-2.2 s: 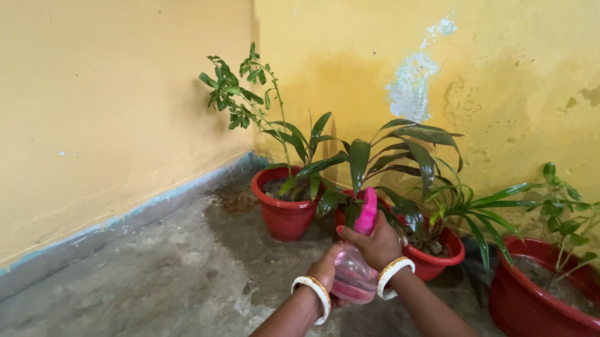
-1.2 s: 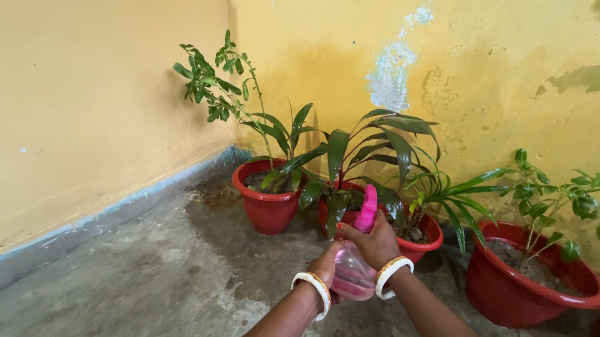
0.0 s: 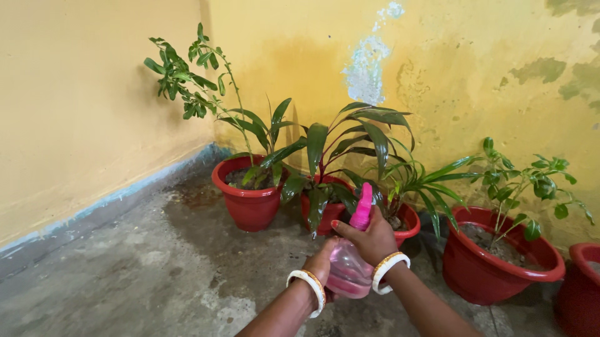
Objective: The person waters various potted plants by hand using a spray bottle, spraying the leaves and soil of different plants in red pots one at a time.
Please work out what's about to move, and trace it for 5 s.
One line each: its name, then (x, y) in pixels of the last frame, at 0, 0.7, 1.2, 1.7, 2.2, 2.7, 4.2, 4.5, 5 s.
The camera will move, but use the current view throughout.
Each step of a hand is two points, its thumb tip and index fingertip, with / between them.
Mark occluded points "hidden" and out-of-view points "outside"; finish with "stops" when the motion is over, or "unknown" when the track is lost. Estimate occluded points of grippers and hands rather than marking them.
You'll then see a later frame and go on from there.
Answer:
clear spray bottle with pink nozzle: (353, 249) (371, 256) (381, 259) (395, 265) (403, 268) (411, 270) (428, 277) (437, 281) (457, 293)
left hand: (335, 236)/(348, 251) (355, 240)/(364, 261) (363, 243)/(373, 266) (376, 249)/(388, 269) (385, 252)/(395, 276) (391, 253)/(402, 276) (410, 259)/(419, 280) (419, 263)/(426, 285) (437, 271)/(445, 296)
right hand: (336, 225)/(360, 214) (355, 231)/(378, 223) (366, 233)/(392, 223) (379, 238)/(406, 230) (389, 242)/(413, 232) (396, 242)/(421, 234) (410, 248)/(442, 229) (419, 252)/(454, 240) (439, 261)/(472, 254)

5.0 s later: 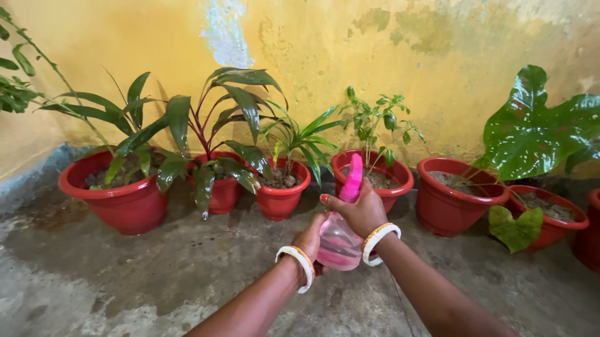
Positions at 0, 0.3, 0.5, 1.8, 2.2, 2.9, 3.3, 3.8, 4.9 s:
clear spray bottle with pink nozzle: (343, 222) (350, 224) (352, 225) (347, 205) (341, 202) (334, 194) (342, 192) (347, 194) (383, 209)
left hand: (324, 210)/(336, 228) (331, 212)/(344, 231) (334, 212)/(347, 232) (327, 195)/(343, 213) (320, 194)/(338, 212) (312, 186)/(330, 206) (323, 186)/(342, 202) (324, 189)/(343, 207) (361, 199)/(376, 221)
right hand: (324, 200)/(350, 186) (330, 204)/(357, 186) (333, 203)/(360, 184) (327, 186)/(352, 173) (320, 183)/(346, 168) (312, 177)/(338, 155) (320, 176)/(343, 159) (324, 178)/(346, 161) (363, 189)/(392, 168)

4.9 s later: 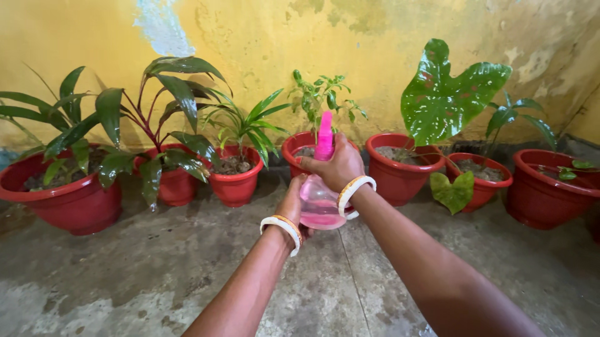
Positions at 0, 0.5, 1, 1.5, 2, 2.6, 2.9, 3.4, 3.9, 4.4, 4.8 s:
clear spray bottle with pink nozzle: (322, 181) (337, 180) (342, 181) (345, 185) (359, 184) (365, 185) (365, 198) (367, 196) (362, 190) (362, 186) (359, 178)
left hand: (302, 173)/(318, 192) (315, 173)/(334, 191) (320, 173)/(339, 192) (323, 176)/(341, 195) (338, 173)/(354, 193) (343, 175)/(358, 195) (341, 186)/(358, 206) (346, 185)/(360, 206) (339, 181)/(356, 202) (338, 176)/(357, 196) (334, 167)/(362, 197)
right hand: (301, 162)/(329, 142) (315, 160)/(343, 145) (322, 162)/(346, 146) (324, 165)/(348, 145) (338, 162)/(367, 150) (345, 163)/(374, 156) (344, 175)/(382, 150) (346, 174)/(383, 150) (346, 173)/(366, 156) (345, 166)/(367, 149) (342, 159)/(366, 145)

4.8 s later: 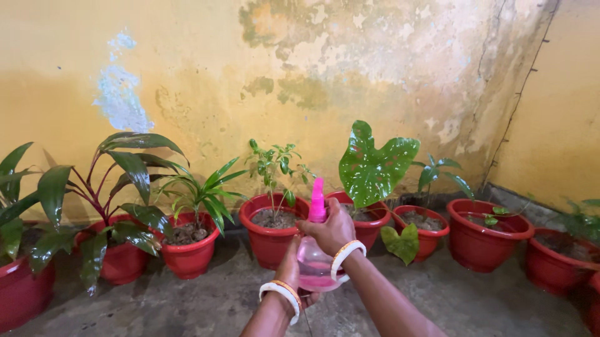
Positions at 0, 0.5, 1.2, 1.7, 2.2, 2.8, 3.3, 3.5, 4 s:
clear spray bottle with pink nozzle: (317, 242) (314, 227) (364, 228) (376, 232) (382, 230) (405, 244) (423, 253) (427, 255) (435, 262)
left hand: (292, 233)/(322, 261) (295, 216)/(321, 238) (339, 218)/(356, 235) (351, 226)/(371, 248) (359, 221)/(382, 242) (381, 233)/(397, 252) (399, 241)/(416, 265) (403, 244)/(423, 270) (411, 251)/(433, 275)
right hand: (299, 225)/(321, 210) (294, 206)/(320, 185) (357, 207)/(372, 188) (366, 211)/(380, 192) (371, 210)/(383, 188) (394, 223)/(407, 205) (416, 231)/(427, 212) (418, 234)/(429, 215) (427, 242)/(436, 222)

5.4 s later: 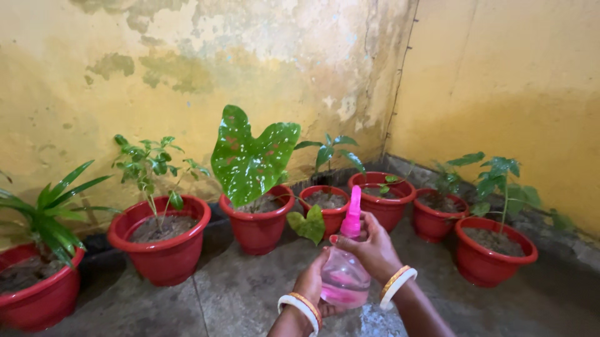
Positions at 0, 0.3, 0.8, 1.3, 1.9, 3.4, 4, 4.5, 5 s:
clear spray bottle with pink nozzle: (347, 254) (354, 252) (375, 249) (389, 252) (400, 257) (441, 255) (459, 258) (461, 257) (477, 267)
left hand: (324, 248)/(343, 265) (329, 250)/(350, 271) (350, 251)/(362, 267) (362, 256)/(376, 268) (372, 262)/(386, 276) (413, 258)/(431, 271) (429, 261)/(443, 274) (432, 261)/(444, 275) (445, 266)/(458, 283)
right hand: (336, 240)/(345, 215) (345, 232)/(355, 211) (367, 230)/(380, 211) (378, 235)/(390, 214) (391, 239)/(400, 219) (433, 234)/(446, 213) (452, 238)/(461, 221) (454, 238)/(465, 222) (472, 247)/(484, 229)

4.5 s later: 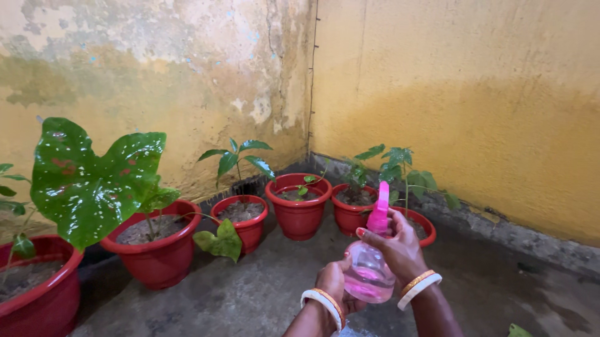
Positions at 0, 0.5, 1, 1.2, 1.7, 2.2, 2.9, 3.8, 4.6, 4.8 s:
clear spray bottle with pink nozzle: (372, 249) (388, 256) (404, 259) (407, 261) (410, 264) (409, 259) (397, 254) (366, 250) (403, 271) (409, 273)
left hand: (348, 257)/(362, 268) (363, 259)/(376, 274) (378, 262)/(390, 273) (379, 260)/(394, 276) (382, 267)/(394, 281) (384, 263)/(395, 274) (374, 261)/(386, 268) (343, 255)/(357, 267) (374, 272)/(389, 285) (379, 272)/(394, 288)
right hand: (361, 232)/(372, 213) (379, 238)/(391, 218) (396, 240)/(405, 219) (399, 242)/(410, 221) (401, 243)/(410, 222) (400, 239)/(409, 225) (386, 225)/(400, 221) (350, 222)/(370, 220) (389, 241)/(414, 231) (395, 242)/(417, 238)

